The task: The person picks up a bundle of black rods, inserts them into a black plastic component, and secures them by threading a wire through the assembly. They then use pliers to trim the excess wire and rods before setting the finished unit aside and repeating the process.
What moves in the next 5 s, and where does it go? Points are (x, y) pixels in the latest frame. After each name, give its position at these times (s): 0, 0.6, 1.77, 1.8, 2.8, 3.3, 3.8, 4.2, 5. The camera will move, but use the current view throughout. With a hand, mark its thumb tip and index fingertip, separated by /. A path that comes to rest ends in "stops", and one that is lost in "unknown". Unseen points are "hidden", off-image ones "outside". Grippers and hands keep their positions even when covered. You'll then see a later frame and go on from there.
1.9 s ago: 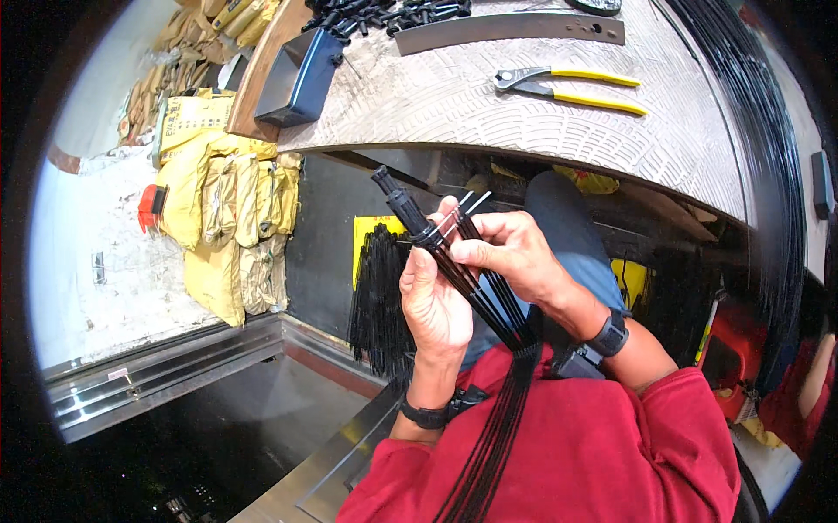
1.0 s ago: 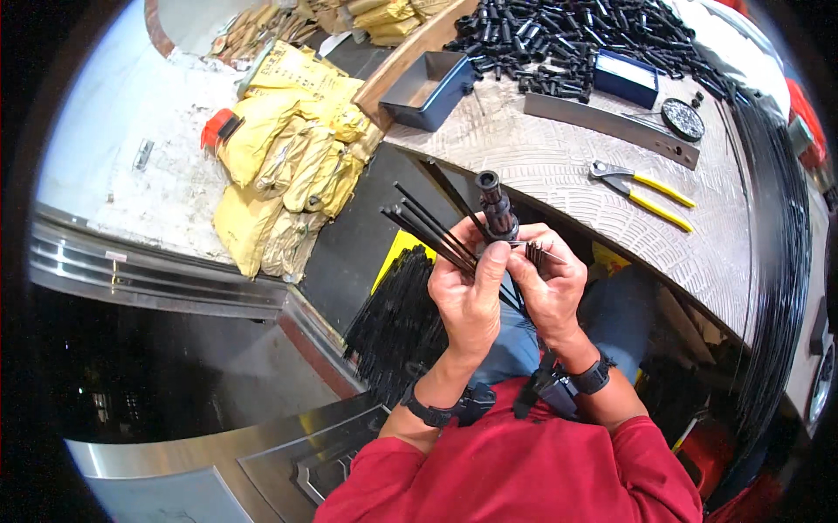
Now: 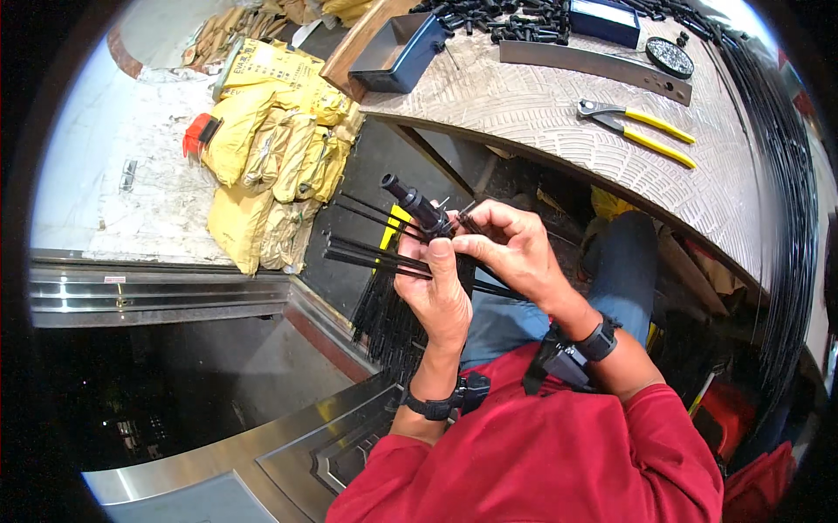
black rod bundle with plastic hub: (443, 251) (437, 252) (423, 272) (423, 273) (502, 232) (523, 247) (518, 240) (512, 242) (486, 326)
yellow-handled pliers: (628, 127) (628, 127) (628, 127) (628, 127) (626, 119) (607, 210) (603, 233) (583, 256) (586, 349)
left hand: (437, 238)/(435, 211) (420, 238)/(428, 220) (427, 284)/(453, 255) (431, 287)/(455, 256) (544, 251)/(536, 243) (531, 270)/(519, 222) (529, 260)/(516, 248) (520, 270)/(510, 244) (521, 358)/(548, 305)
right hand: (454, 245)/(462, 234) (455, 246)/(460, 241) (459, 280)/(471, 242) (462, 280)/(472, 243) (633, 137)/(650, 127) (637, 193)/(598, 163) (633, 203)/(613, 183) (608, 230)/(598, 220) (620, 365)/(597, 365)

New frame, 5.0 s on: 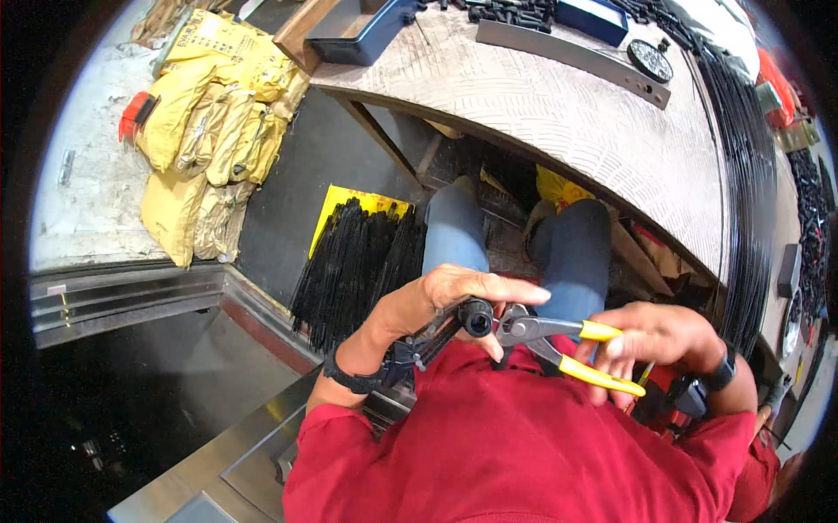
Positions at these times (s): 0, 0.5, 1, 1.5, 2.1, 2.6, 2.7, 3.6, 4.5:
black rod bundle with plastic hub: (461, 324) (463, 307) (453, 274) (464, 233) (406, 261) (403, 259) (411, 252) (398, 277) (423, 275)
yellow-handled pliers: (566, 345) (566, 325) (546, 268) (547, 290) (525, 211) (526, 252) (527, 251) (525, 267) (531, 254)
left hand: (499, 355)/(526, 302) (496, 344)/(524, 293) (508, 314)/(504, 257) (452, 262)/(511, 226) (453, 262)/(426, 186) (448, 256)/(422, 197) (461, 249)/(456, 198) (472, 315)/(474, 247) (486, 306)/(488, 241)
right hand: (602, 360)/(573, 358) (608, 328)/(561, 323) (589, 286)/(568, 261) (583, 327)/(566, 360) (547, 215)/(519, 176) (536, 261)/(529, 231) (538, 261)/(531, 232) (555, 299)/(538, 279) (567, 267)/(558, 226)

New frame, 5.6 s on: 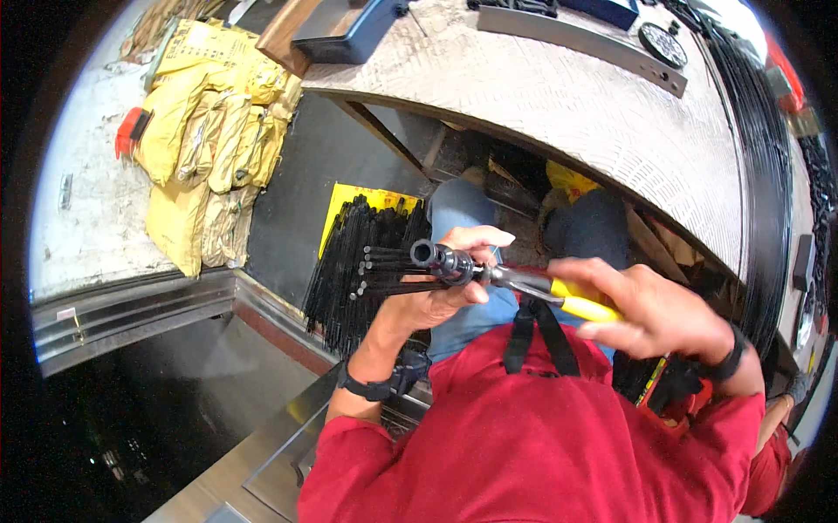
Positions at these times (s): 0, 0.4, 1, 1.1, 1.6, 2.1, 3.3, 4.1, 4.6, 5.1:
black rod bundle with plastic hub: (432, 268) (430, 266) (434, 271) (424, 261) (432, 257) (443, 249) (426, 241) (442, 231) (522, 270) (511, 312)
yellow-handled pliers: (553, 290) (554, 284) (556, 253) (546, 251) (550, 256) (554, 290) (560, 173) (673, 21) (635, 198) (652, 260)
left hand: (483, 301)/(487, 237) (490, 302)/(494, 234) (491, 292)/(493, 244) (480, 286)/(480, 237) (431, 280)/(487, 232) (425, 258)/(497, 236) (376, 243)/(429, 193) (412, 236)/(460, 202) (502, 298)/(557, 265) (526, 355)/(554, 282)
right hand: (580, 339)/(563, 276) (579, 318)/(565, 254) (606, 254)/(586, 227) (599, 261)/(578, 239) (589, 265)/(572, 243) (589, 316)/(578, 338) (565, 217)/(572, 194) (678, 41)/(679, 38) (568, 285)/(570, 267) (565, 287)/(567, 286)

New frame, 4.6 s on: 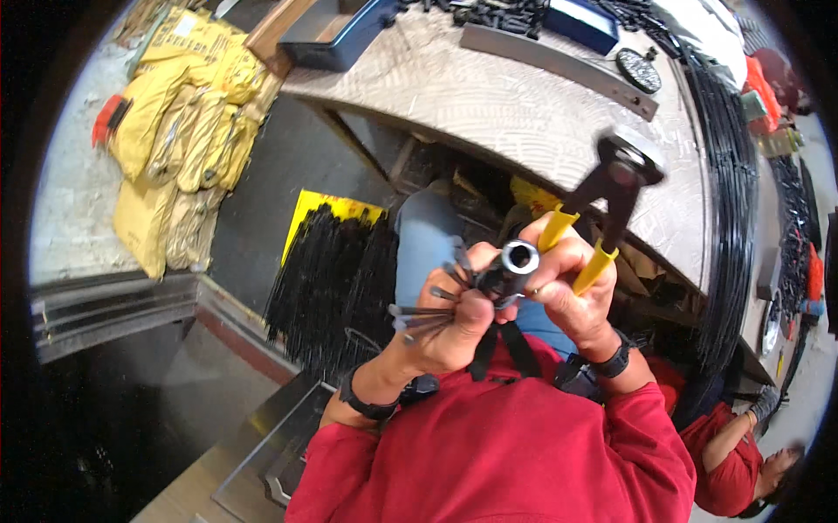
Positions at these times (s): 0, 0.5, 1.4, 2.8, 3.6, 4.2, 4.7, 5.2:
black rod bundle with plastic hub: (487, 285) (478, 324) (455, 285) (460, 303) (421, 286) (414, 303) (428, 314) (341, 306)
yellow-handled pliers: (592, 220) (616, 300) (576, 289) (588, 260) (533, 273) (530, 306) (567, 323) (561, 133)
left hand: (471, 309)/(518, 281) (493, 362)/(516, 296) (485, 306)/(494, 269) (483, 327)/(487, 281) (436, 305)/(471, 267) (416, 325)/(477, 271) (440, 346)/(476, 299) (308, 326)/(347, 244)
right hand: (529, 298)/(531, 282) (526, 300)/(528, 299) (515, 288)/(524, 268) (492, 301)/(500, 289) (571, 265)/(546, 222) (569, 305)/(551, 285) (593, 328)/(577, 324) (541, 189)/(554, 160)

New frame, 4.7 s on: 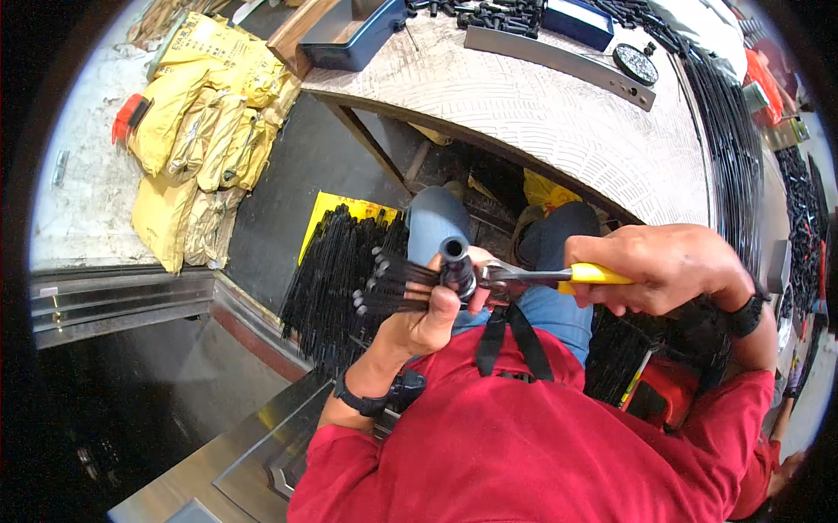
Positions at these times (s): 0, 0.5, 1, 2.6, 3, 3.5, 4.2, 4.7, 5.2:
black rod bundle with plastic hub: (435, 281) (351, 270) (655, 238) (425, 198) (415, 196) (479, 181) (558, 167) (551, 162) (537, 159)
yellow-handled pliers: (566, 276) (558, 123) stops
small round black plastic cap: (399, 25) (399, 25) (399, 25) (399, 25) (415, 24) (467, 118) (566, 120) (564, 133) (551, 144)
left hand: (444, 307)/(483, 272) (318, 285)/(360, 216) (451, 234)/(475, 233) (427, 193)/(422, 159) (430, 198)/(423, 170) (493, 185)/(483, 157) (572, 179)/(562, 146) (554, 176)/(546, 143) (549, 174)/(538, 135)
right hand: (599, 300)/(583, 295) (547, 173)/(558, 145) (606, 234)/(575, 243) (419, 43)/(428, 40) (413, 38)/(421, 28) (490, 141)/(462, 114) (579, 130)/(565, 117) (571, 157)/(574, 130) (553, 172)/(561, 148)

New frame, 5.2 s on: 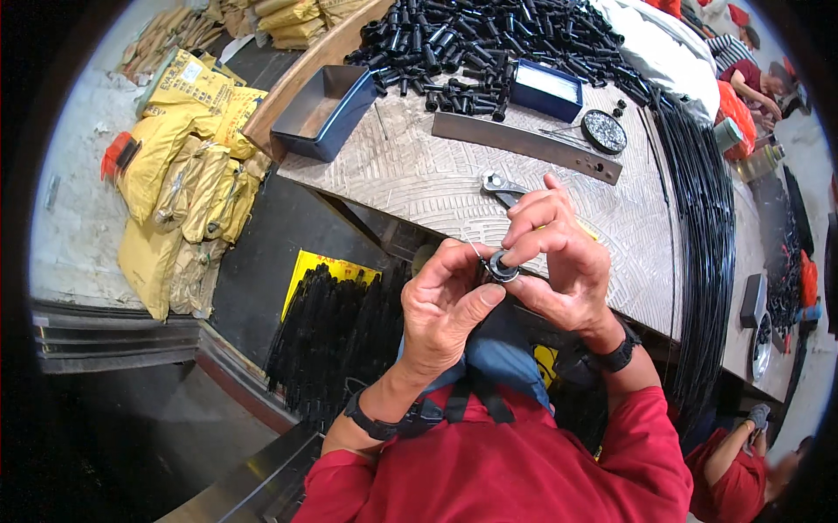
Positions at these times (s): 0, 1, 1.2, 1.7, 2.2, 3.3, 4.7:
black rod bundle with plastic hub: (490, 277) (451, 357) (433, 363) (412, 388) (413, 337) (438, 378) (418, 372)
yellow-handled pliers: (526, 203) (526, 203) (526, 203) (526, 203) (526, 203) (526, 203) (483, 317)
small round black plastic cap: (503, 265) (446, 338) (431, 350) (404, 388) (398, 333) (400, 381) (400, 368)
left hand: (500, 292)/(492, 252) (438, 351)/(442, 320) (423, 350)/(435, 337) (392, 398)/(406, 364) (386, 343)/(383, 311) (419, 404)/(421, 357) (423, 376)/(422, 351)
right hand: (506, 287)/(513, 266) (446, 361)/(467, 335) (434, 374)/(458, 349) (424, 397)/(436, 370) (408, 354)/(417, 333) (467, 353)/(452, 342) (442, 369)/(449, 360)

